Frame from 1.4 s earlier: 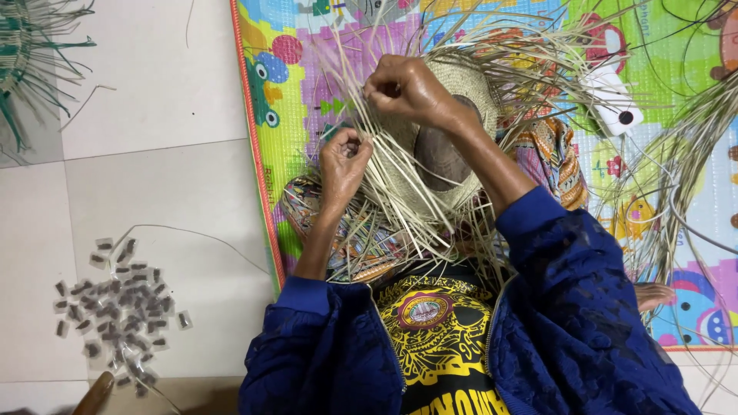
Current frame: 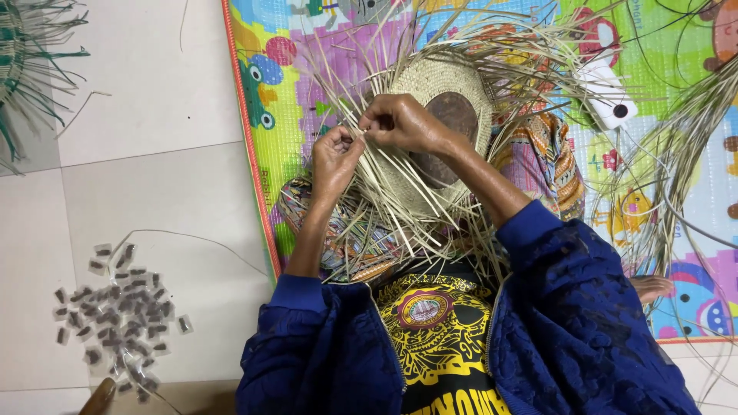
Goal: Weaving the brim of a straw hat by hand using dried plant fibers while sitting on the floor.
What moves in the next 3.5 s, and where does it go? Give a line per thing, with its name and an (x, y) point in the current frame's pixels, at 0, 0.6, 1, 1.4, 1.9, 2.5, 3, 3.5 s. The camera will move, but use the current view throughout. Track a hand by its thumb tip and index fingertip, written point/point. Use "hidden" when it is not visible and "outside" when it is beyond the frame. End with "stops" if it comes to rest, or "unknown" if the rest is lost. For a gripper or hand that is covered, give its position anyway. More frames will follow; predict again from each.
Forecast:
partly woven straw hat: (432, 136) (431, 136) (433, 135) (431, 136) (434, 135) (426, 137) (409, 147) (413, 133)
left hand: (359, 138)/(359, 142) (361, 136)/(360, 142) (360, 135)/(360, 143) (358, 135)/(360, 140) (365, 138)/(361, 139) (347, 123)/(347, 155) (338, 144)/(336, 143) (333, 188)/(338, 154)
right hand: (369, 138)/(367, 129) (369, 135)/(366, 130) (367, 135)/(368, 132) (366, 123)/(366, 118) (362, 65)/(362, 67) (362, 207)/(365, 201) (417, 205)/(422, 200) (406, 251)/(403, 217)

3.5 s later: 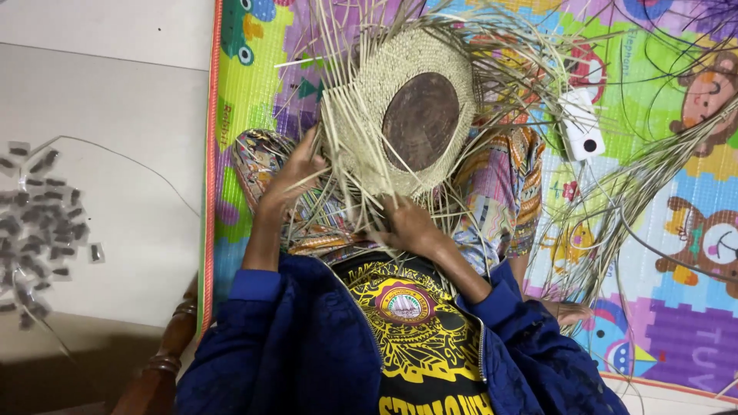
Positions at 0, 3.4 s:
left hand: (319, 157)/(326, 120) (276, 140)/(273, 150)

